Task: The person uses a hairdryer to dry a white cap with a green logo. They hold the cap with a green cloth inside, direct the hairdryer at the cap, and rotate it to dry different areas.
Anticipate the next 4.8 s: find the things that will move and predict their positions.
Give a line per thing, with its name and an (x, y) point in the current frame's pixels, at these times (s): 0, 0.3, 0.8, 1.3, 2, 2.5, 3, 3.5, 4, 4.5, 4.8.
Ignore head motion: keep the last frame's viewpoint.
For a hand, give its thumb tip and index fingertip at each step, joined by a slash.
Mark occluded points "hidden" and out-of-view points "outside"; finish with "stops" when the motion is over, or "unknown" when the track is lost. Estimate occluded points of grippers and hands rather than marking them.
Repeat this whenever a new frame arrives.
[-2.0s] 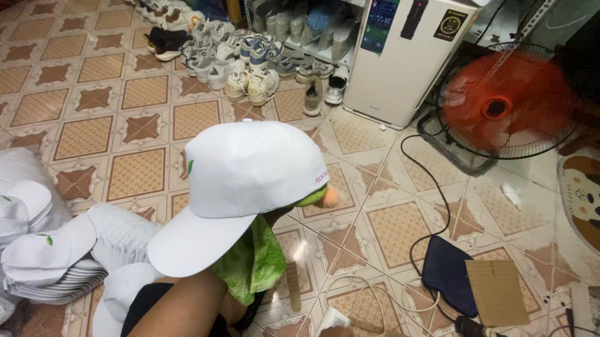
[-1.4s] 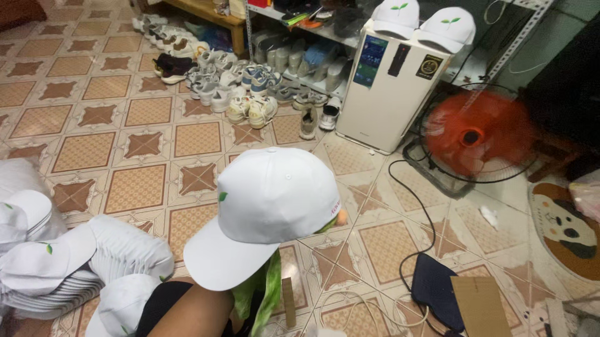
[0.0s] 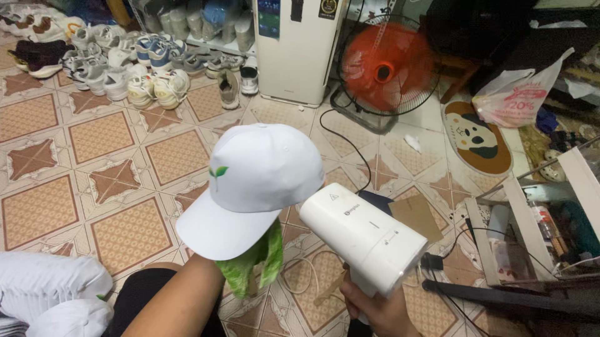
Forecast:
white cap with green sprout logo: (253, 183) (261, 190) (260, 194) (256, 201) (259, 195) (259, 196) (256, 206) (262, 203) (270, 205) (273, 198) (280, 202)
green plush toy: (255, 262) (274, 264) (296, 248) (273, 277) (290, 241) (286, 255) (261, 288) (264, 277) (255, 278) (231, 199) (249, 207)
white handheld dryer (steamer): (364, 239) (363, 235) (371, 227) (366, 226) (366, 226) (350, 231) (367, 224) (357, 227) (350, 226) (371, 222) (348, 232)
left hand: (271, 197)/(263, 160) (284, 209)/(280, 170) (284, 209)/(286, 175) (294, 217)/(293, 180) (283, 203)/(288, 172) (296, 213)/(290, 168) (295, 210)/(291, 174) (292, 202)/(284, 176) (249, 190)/(250, 184) (254, 191)/(238, 175) (284, 208)/(253, 182)
right hand: (344, 288)/(350, 261) (342, 281)/(346, 262) (345, 272)/(348, 256) (344, 277)/(347, 264) (345, 277)/(348, 266) (334, 283)/(337, 271) (349, 277)/(345, 274) (334, 273)/(341, 265) (326, 271)/(334, 267) (344, 265)/(353, 250) (329, 276)/(335, 262)

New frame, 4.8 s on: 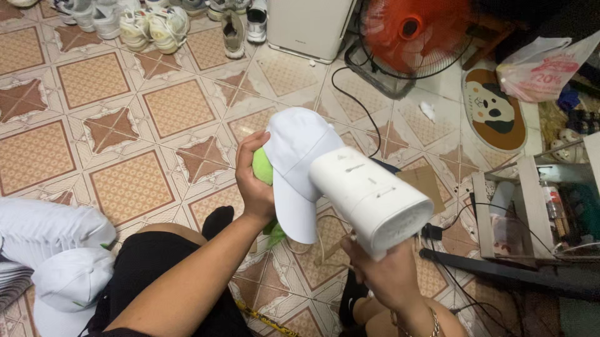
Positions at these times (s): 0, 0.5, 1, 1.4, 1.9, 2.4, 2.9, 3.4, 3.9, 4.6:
white cap with green sprout logo: (298, 164) (302, 169) (301, 172) (304, 176) (300, 175) (307, 177) (306, 177) (311, 196) (308, 198) (304, 208)
green plush toy: (263, 167) (269, 167) (273, 170) (275, 172) (274, 172) (278, 175) (274, 176) (280, 185) (287, 190) (291, 196)
white handheld dryer (steamer): (369, 200) (379, 191) (369, 194) (379, 189) (368, 192) (382, 182) (384, 186) (400, 190) (366, 201) (359, 204)
left hand: (302, 170)/(269, 139) (299, 169)/(274, 141) (302, 173)/(280, 143) (303, 177)/(284, 146) (301, 176)/(283, 146) (301, 180)/(285, 149) (301, 183)/(287, 148) (302, 202)/(304, 169) (302, 205)/(305, 173) (303, 215)/(310, 182)
right hand: (346, 243)/(352, 230) (349, 235)/(352, 243) (348, 240)/(352, 242) (365, 235)/(366, 240) (359, 236)/(357, 239) (366, 227)/(365, 234) (369, 229)/(373, 237) (396, 238)/(395, 241) (367, 249)/(369, 248) (366, 252)/(365, 248)

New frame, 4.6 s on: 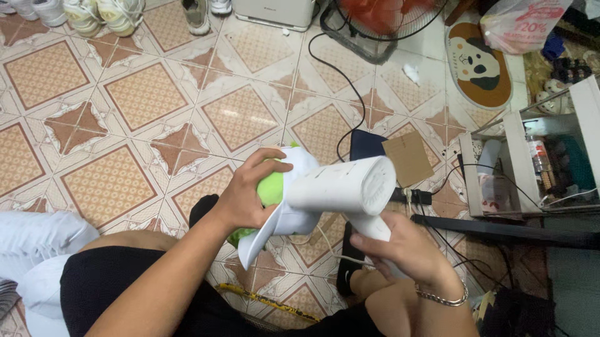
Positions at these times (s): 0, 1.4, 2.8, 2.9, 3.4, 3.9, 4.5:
white cap with green sprout logo: (286, 198) (273, 175) (246, 149) (248, 150) (249, 150) (242, 152) (232, 155)
green plush toy: (270, 187) (240, 165) hidden hidden hidden (284, 209) (264, 222)
white handheld dryer (steamer): (344, 187) (349, 184) (328, 180) (345, 172) (351, 170) (395, 155) (339, 198)
left hand: (285, 206)/(289, 170) (270, 170)/(254, 144) (220, 131)/(251, 99) (224, 132)/(253, 101) (237, 138)/(263, 113) (224, 142)/(248, 115) (223, 147)/(247, 124)
right hand: (354, 237)/(354, 231) (350, 235)/(350, 225) (318, 235)/(321, 224) (321, 220)/(326, 222) (326, 219)/(330, 215) (375, 204)/(363, 208) (332, 255)/(337, 211)

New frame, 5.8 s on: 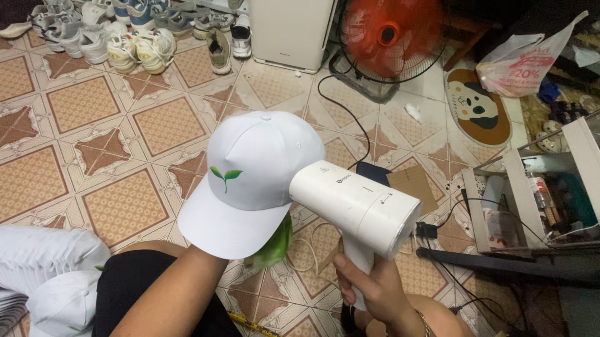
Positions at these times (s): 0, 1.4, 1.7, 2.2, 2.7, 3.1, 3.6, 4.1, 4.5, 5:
white cap with green sprout logo: (253, 176) (257, 182) (244, 174) (243, 187) (241, 195) (231, 193) (226, 192) (223, 194) (219, 199) (217, 207)
green plush toy: (274, 245) (280, 244) (270, 242) (268, 251) (261, 255) (246, 254) (249, 251) (238, 254) (236, 260) hidden
white handheld dryer (steamer): (355, 209) (358, 227) (342, 232) (363, 225) (372, 221) (354, 230) (352, 229) (348, 231) (345, 233) (348, 224)
left hand: (250, 172)/(270, 154) (251, 176)/(274, 164) (239, 163)/(260, 150) (242, 172)/(263, 160) (259, 167)/(278, 155) (233, 156)/(251, 143) (237, 157)/(253, 144) (237, 163)/(251, 148) (231, 162)/(244, 147) (238, 169)/(249, 155)
right hand: (339, 260)/(339, 244) (347, 270)/(347, 257) (336, 276)/(333, 264) (351, 271)/(349, 252) (363, 267)/(353, 243) (355, 278)/(349, 250) (355, 277)/(353, 241) (351, 280)/(348, 249) (352, 282)/(343, 255) (357, 269)/(349, 260)

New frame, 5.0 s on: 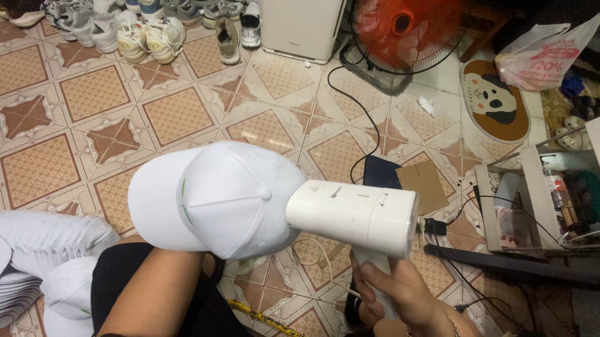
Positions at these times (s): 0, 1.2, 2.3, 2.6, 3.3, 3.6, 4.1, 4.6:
white cap with green sprout logo: (221, 199) (256, 220) (337, 198) (324, 176) (280, 122) (279, 121) (279, 120) (255, 144)
green plush toy: hidden (239, 174) (300, 235) (298, 218) (299, 191) (285, 179) (267, 170) (269, 234)
white handheld dryer (steamer): (354, 219) (385, 181) (416, 157) (452, 152) (346, 178) (333, 187) (330, 195) (412, 200)
left hand: (243, 162)/(254, 146) (278, 199)/(273, 172) (299, 207)/(311, 190) (280, 188)/(294, 170) (267, 155)/(283, 137) (255, 153)/(272, 135) (238, 143)/(262, 126) (210, 133)/(232, 120)
right hand: (363, 266)/(355, 256) (383, 228)/(367, 231) (385, 190)/(373, 180) (413, 179)/(403, 172) (322, 213)/(324, 212) (310, 219)/(313, 219) (311, 235)/(316, 224) (373, 235)/(370, 229)

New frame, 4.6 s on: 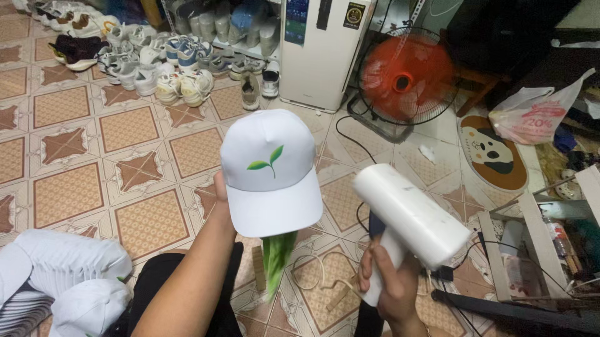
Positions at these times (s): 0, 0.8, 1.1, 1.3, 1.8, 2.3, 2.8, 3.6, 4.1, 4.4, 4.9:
white cap with green sprout logo: (270, 170) (267, 180) (241, 159) (243, 167) (262, 181) (307, 261) outside outside outside outside outside
green plush toy: (277, 255) (269, 267) (251, 244) (265, 258) (259, 262) (255, 268) outside outside outside outside outside
white handheld dryer (steamer): (409, 218) (363, 211) (345, 223) (318, 259) (301, 310) outside hidden hidden hidden hidden hidden
left hand: (233, 159)/(252, 149) (226, 150)/(250, 140) (196, 162)/(217, 149) (195, 169)/(216, 156) (214, 173)/(232, 163) (266, 237)/(301, 234) outside outside outside outside outside
right hand: (375, 250)/(372, 246) (358, 250)/(353, 237) (349, 253)/(348, 241) (328, 284)/(330, 276) (291, 321)/(297, 314) (334, 328)/(334, 311) outside outside outside outside outside

